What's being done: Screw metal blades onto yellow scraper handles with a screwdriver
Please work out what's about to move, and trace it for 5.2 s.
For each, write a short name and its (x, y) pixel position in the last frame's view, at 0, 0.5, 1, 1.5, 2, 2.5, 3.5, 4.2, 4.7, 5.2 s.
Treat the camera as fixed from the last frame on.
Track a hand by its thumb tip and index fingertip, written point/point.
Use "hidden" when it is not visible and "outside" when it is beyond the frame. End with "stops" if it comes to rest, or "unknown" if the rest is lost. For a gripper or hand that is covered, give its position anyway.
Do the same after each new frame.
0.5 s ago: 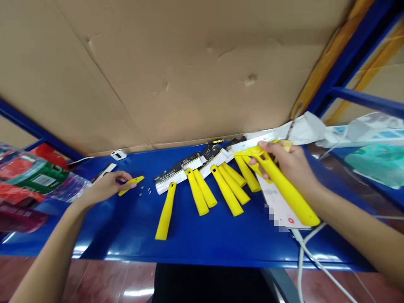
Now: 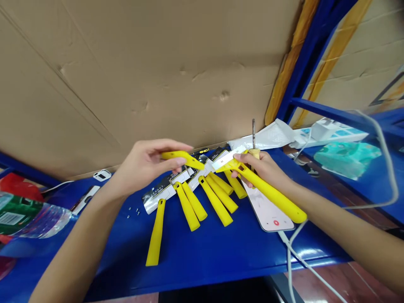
yellow scraper handle: (262, 187) (263, 185) (261, 192) (249, 192) (256, 193) (267, 188) (266, 175) (265, 184) (263, 182) (262, 189)
yellow and black screwdriver: (254, 152) (252, 154) (248, 158) (245, 158) (247, 160) (257, 152) (271, 143) (263, 151) (260, 150) (286, 157)
metal scraper blade: (227, 157) (227, 163) (218, 175) hidden hidden hidden (232, 150) (226, 158) (223, 158) (218, 149)
small yellow clamp plate: (182, 157) (211, 145) (231, 161) (226, 159) (230, 160) (235, 156) (256, 154) (243, 161) (239, 160) (256, 154)
smartphone with charging cable: (268, 206) (268, 206) (268, 206) (268, 206) (268, 206) (268, 206) (268, 206) (270, 215) (273, 223) (274, 225)
left hand: (191, 160)/(188, 149) (216, 142)/(212, 139) (236, 159)/(229, 155) (230, 155)/(229, 154) (232, 157)/(233, 157) (234, 164)/(234, 151) (282, 261)/(276, 232) (283, 258)/(271, 225) (286, 257)/(271, 217) (272, 240)/(263, 217)
right hand: (230, 154)/(234, 166) (228, 160)/(232, 170) (226, 165)/(229, 173) (227, 159)/(228, 167) (227, 160)/(227, 175) (233, 154)/(234, 168) (243, 147)/(245, 155) (237, 156)/(244, 165) (234, 156)/(239, 164) (248, 156)/(237, 156)

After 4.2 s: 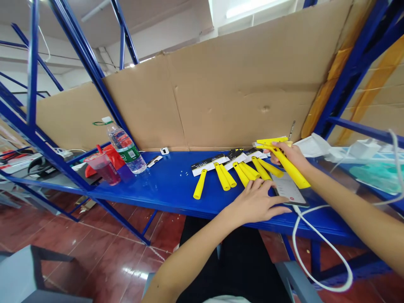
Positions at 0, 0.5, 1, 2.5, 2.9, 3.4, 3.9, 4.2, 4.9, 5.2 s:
yellow scraper handle: (287, 165) (286, 166) (282, 154) hidden (249, 190) (251, 193) stops
yellow and black screwdriver: (289, 141) (288, 142) (298, 134) hidden (244, 166) (244, 168) stops
metal scraper blade: (260, 144) (258, 145) (258, 129) hidden hidden hidden hidden (223, 166) stops
small yellow clamp plate: (272, 141) (270, 142) (279, 126) hidden (229, 165) (227, 168) (228, 168) stops
smartphone with charging cable: (288, 189) (289, 190) (289, 191) (301, 179) stops
left hand: (292, 214)/(288, 200) (295, 212)/(289, 193) (287, 206)/(282, 193) (253, 200)/(248, 200) (225, 172)/(226, 165) (226, 175)/(224, 169) (224, 170)/(223, 167) stops
right hand: (269, 143)/(273, 151) (267, 144)/(270, 153) (275, 131)/(269, 136) unknown

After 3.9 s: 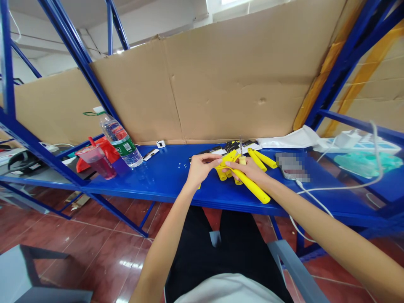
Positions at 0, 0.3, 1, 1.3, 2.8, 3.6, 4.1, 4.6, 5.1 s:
yellow scraper handle: (247, 182) (248, 181) (246, 181) (246, 182) (207, 158) (211, 165) (210, 166) (211, 165) (210, 162)
yellow and black screwdriver: (242, 158) (242, 158) (242, 158) (241, 159) (209, 141) (207, 145) (205, 147) (207, 146) (212, 143)
small yellow clamp plate: (227, 158) (228, 157) (228, 156) (229, 158) (197, 139) (199, 145) (197, 149) (197, 148) (200, 142)
left hand: (223, 160)/(222, 157) (223, 160)/(220, 157) (222, 158)/(218, 156) (224, 159)/(221, 156) (180, 168)/(179, 167) (193, 148)/(191, 148) (192, 153)/(192, 150) (188, 147)/(188, 145) (183, 164)/(180, 164)
right hand: (224, 162)/(232, 171) (225, 160)/(230, 170) (225, 161)/(230, 169) (224, 162)/(224, 168) (195, 140)/(196, 143) (195, 148)/(195, 150) (192, 151)/(194, 153) (195, 149)/(195, 151) (197, 143)/(200, 148)

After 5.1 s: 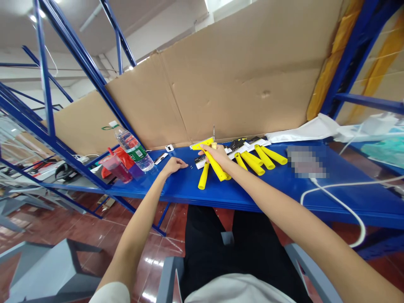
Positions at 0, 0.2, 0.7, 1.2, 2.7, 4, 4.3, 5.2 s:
yellow scraper handle: (213, 162) (212, 163) (212, 167) (211, 170) (209, 170) (209, 168) stops
yellow and black screwdriver: (214, 144) (214, 143) (209, 150) (207, 151) (207, 151) (209, 149) (211, 147) (212, 145)
left hand: (190, 166)/(187, 166) (190, 165)/(186, 166) (192, 145)/(192, 149) (203, 152)/(202, 152) (204, 153)/(204, 153) (203, 161)/(198, 149) (206, 160)/(201, 147) (208, 157)/(207, 141)
right hand: (199, 145)/(202, 149) (198, 145)/(201, 150) (197, 153)/(198, 155) (194, 157)/(197, 158) (196, 156)/(196, 157) (198, 151)/(202, 155) (198, 149)/(206, 155) (199, 146)/(206, 152)

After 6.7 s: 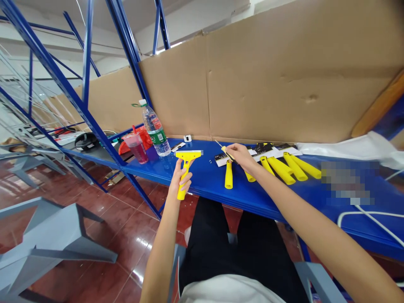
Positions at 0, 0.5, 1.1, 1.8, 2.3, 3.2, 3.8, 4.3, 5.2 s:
yellow scraper handle: (184, 174) (184, 174) (184, 174) (193, 175) (195, 177) (196, 176) (196, 176) (197, 177) (199, 178)
small yellow clamp plate: (188, 155) (188, 154) (188, 155) (197, 159) (204, 162) stops
left hand: (186, 167)/(184, 156) (186, 168)/(184, 156) (186, 167)/(184, 157) (194, 166)/(194, 157) (198, 167)/(199, 156) (199, 167)/(198, 154) (199, 167)/(198, 154) (199, 167)/(199, 155) (206, 168)/(201, 160)
right hand: (222, 148)/(226, 149) (225, 144)/(229, 144) (227, 144)/(230, 143) (230, 136)/(234, 136) (225, 138)/(227, 137) (222, 142)/(224, 141) stops

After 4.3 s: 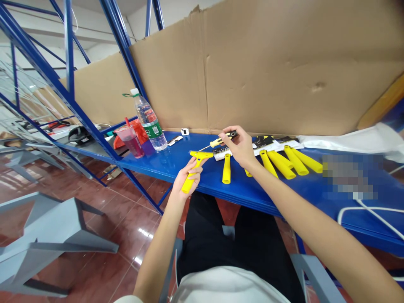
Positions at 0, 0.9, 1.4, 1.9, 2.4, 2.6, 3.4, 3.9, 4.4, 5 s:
small yellow clamp plate: (201, 155) (201, 154) (195, 153) stops
right hand: (220, 134)/(223, 133) (221, 136)/(224, 133) (215, 142)/(221, 134) stops

